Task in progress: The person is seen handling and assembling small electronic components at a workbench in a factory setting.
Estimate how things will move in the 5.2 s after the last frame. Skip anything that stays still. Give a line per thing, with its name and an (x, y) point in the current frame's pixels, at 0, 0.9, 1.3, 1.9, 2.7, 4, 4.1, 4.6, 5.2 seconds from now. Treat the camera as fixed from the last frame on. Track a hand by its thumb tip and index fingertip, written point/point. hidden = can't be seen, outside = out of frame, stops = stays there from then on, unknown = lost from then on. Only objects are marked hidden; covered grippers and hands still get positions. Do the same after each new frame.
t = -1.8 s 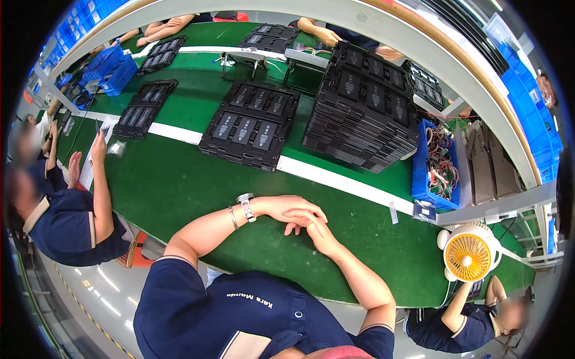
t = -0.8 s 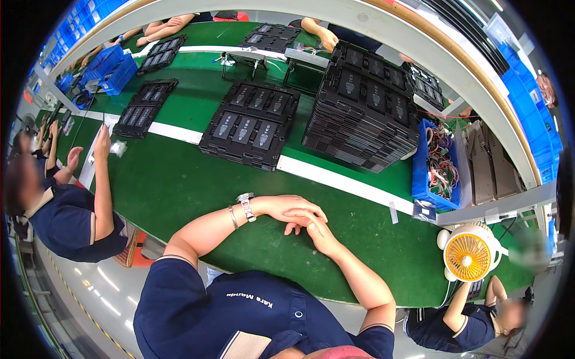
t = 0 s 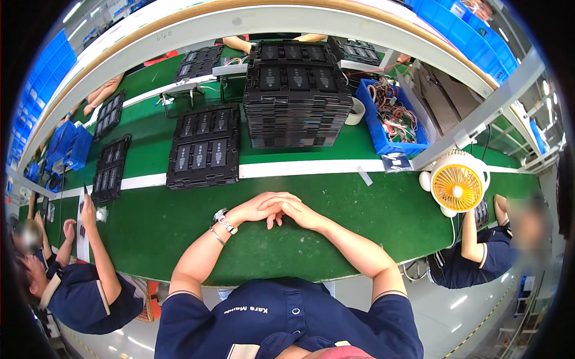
left hand: (286, 207)/(299, 202) (285, 198)/(296, 198) (286, 200)/(297, 202) (287, 200)/(298, 201) (285, 193)/(292, 201) (289, 199)/(298, 203) stops

